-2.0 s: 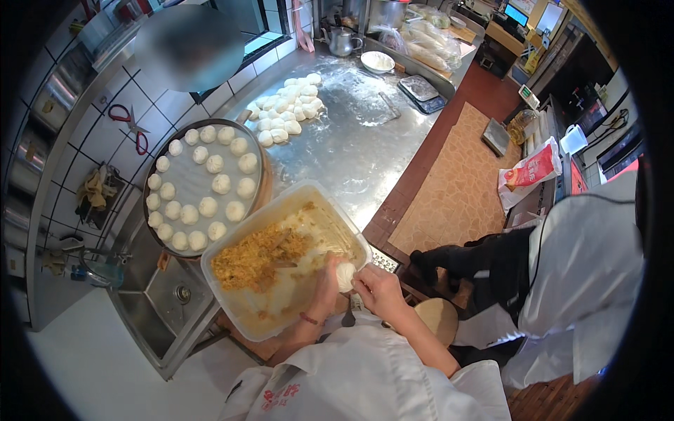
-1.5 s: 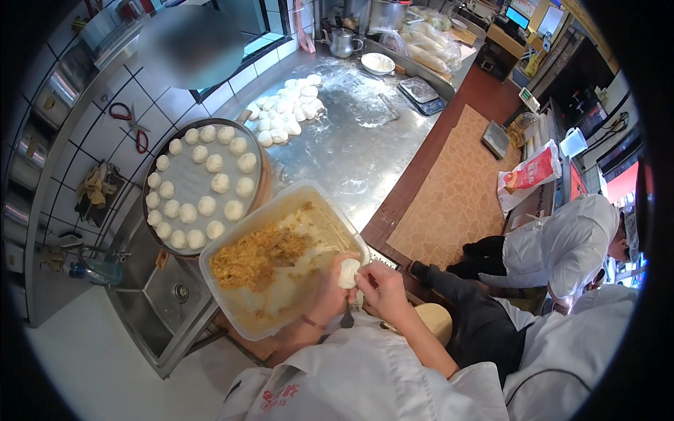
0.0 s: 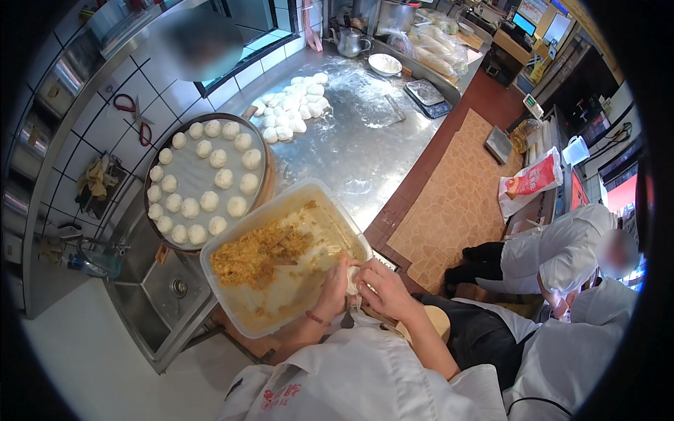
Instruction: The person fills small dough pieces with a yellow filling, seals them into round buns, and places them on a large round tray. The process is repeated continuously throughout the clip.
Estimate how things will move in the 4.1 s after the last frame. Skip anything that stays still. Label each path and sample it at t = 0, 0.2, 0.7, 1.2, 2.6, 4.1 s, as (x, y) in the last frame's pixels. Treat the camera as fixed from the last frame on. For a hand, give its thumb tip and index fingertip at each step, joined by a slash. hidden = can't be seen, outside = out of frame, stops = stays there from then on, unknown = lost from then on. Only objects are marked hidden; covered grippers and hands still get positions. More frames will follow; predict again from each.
pleated white bun: (353, 279) (354, 277) (355, 275) (353, 271) (352, 272) (249, 305)
left hand: (341, 252)/(362, 264) (343, 252)/(365, 264) (342, 255)/(358, 259) (335, 253)/(358, 257) (343, 257)/(353, 247) (225, 299)/(239, 284)
right hand: (361, 285)/(362, 280) (363, 281)/(364, 276) (364, 278)/(369, 273) (364, 272)/(365, 268) (368, 283)/(367, 261) (304, 279)/(303, 274)

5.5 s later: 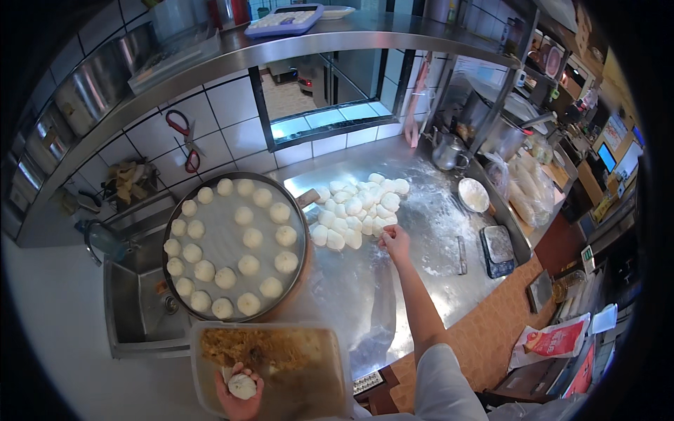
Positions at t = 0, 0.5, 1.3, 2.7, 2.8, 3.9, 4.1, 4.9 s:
pleated white bun: (242, 386) (247, 384) (277, 377) outside outside (284, 394) (279, 391) (211, 274)
left hand: (217, 373)/(237, 365) (222, 375)/(242, 364) (257, 355)/(287, 346) (261, 393)/(296, 379) (261, 392)/(294, 379) (260, 365)/(302, 361) (261, 363)/(295, 358) (197, 362)/(185, 347)
right hand: (382, 234)/(383, 231) (384, 230)/(389, 229) (281, 390)/(284, 352) (288, 417)/(294, 374) (285, 420)/(292, 379) (295, 403)/(284, 377) (290, 398)/(275, 377) (231, 285)/(228, 259)

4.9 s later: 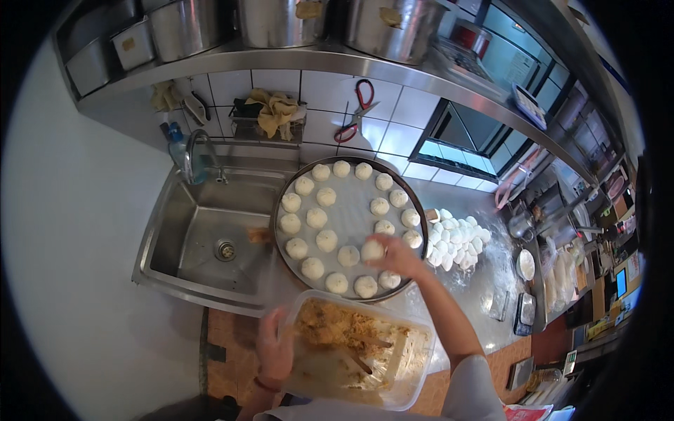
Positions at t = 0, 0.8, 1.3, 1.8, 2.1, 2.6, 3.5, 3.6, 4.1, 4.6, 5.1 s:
pleated white bun: (373, 250) (361, 190) (362, 191) (363, 190) (363, 190) (363, 190) (363, 190) (363, 190) (360, 191) (349, 188) (351, 190)
left hand: (293, 331)/(283, 311) (294, 351)/(280, 331) (294, 352)/(277, 330) (294, 349)/(276, 328) (295, 349)/(275, 326) (294, 347)/(274, 326) (293, 345)/(275, 326) (292, 344)/(274, 326) (296, 353)/(278, 337) unknown
right hand: (366, 265)/(368, 240) (359, 203)/(363, 185) (360, 200)/(364, 184) (378, 202)/(381, 189) (374, 212)/(374, 200) (363, 238)/(359, 229) (389, 229)/(389, 224) (383, 221)/(385, 213) (358, 203)/(360, 185) (346, 199)/(349, 180) (361, 201)/(368, 183)

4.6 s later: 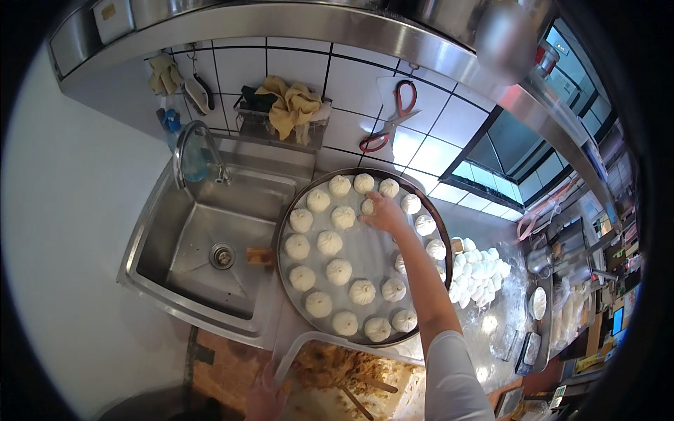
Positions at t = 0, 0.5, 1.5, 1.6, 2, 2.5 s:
pleated white bun: (402, 235) (402, 235) (398, 223) stops
pleated white bun: (401, 264) (401, 264) (401, 264) (401, 264) (407, 259) (408, 251)
right hand: (365, 218)/(369, 196) (381, 223)/(391, 202) (389, 233)/(403, 215) (393, 243)/(407, 225) (398, 262)/(405, 251) (396, 255)/(406, 243)

